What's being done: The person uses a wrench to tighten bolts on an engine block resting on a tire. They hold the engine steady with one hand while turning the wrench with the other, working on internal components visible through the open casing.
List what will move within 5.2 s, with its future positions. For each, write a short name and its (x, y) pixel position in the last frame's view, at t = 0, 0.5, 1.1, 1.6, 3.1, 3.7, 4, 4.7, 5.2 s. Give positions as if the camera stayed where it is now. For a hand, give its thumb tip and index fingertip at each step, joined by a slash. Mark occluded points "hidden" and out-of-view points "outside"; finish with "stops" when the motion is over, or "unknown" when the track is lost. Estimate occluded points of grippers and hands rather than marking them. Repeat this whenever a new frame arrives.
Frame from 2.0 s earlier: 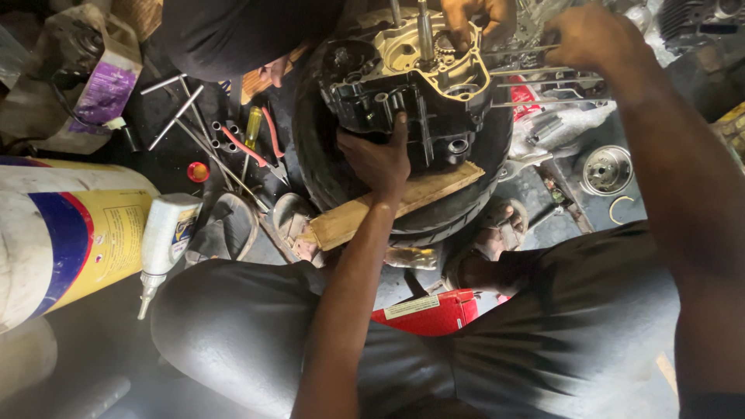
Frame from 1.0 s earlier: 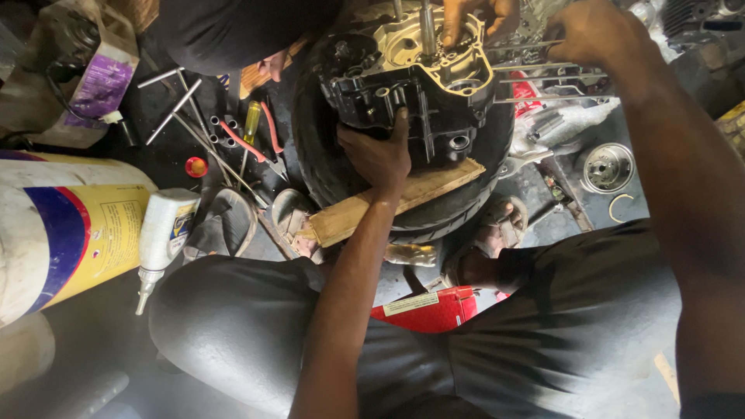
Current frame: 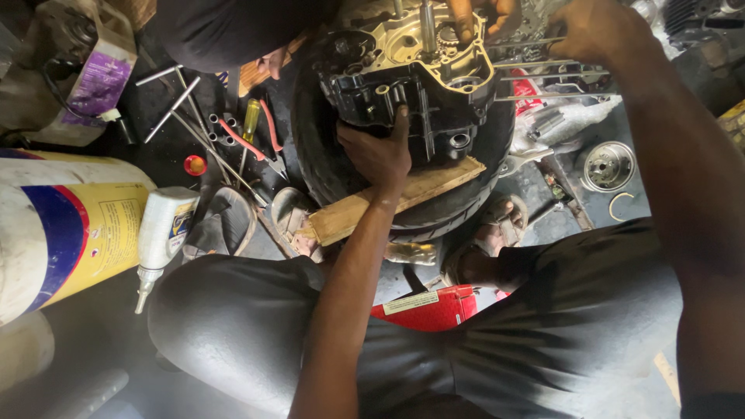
right hand: (551, 55)/(553, 29) (571, 55)/(572, 50) (550, 48)/(573, 29) (568, 49)/(566, 29) (553, 48)/(564, 30) stops

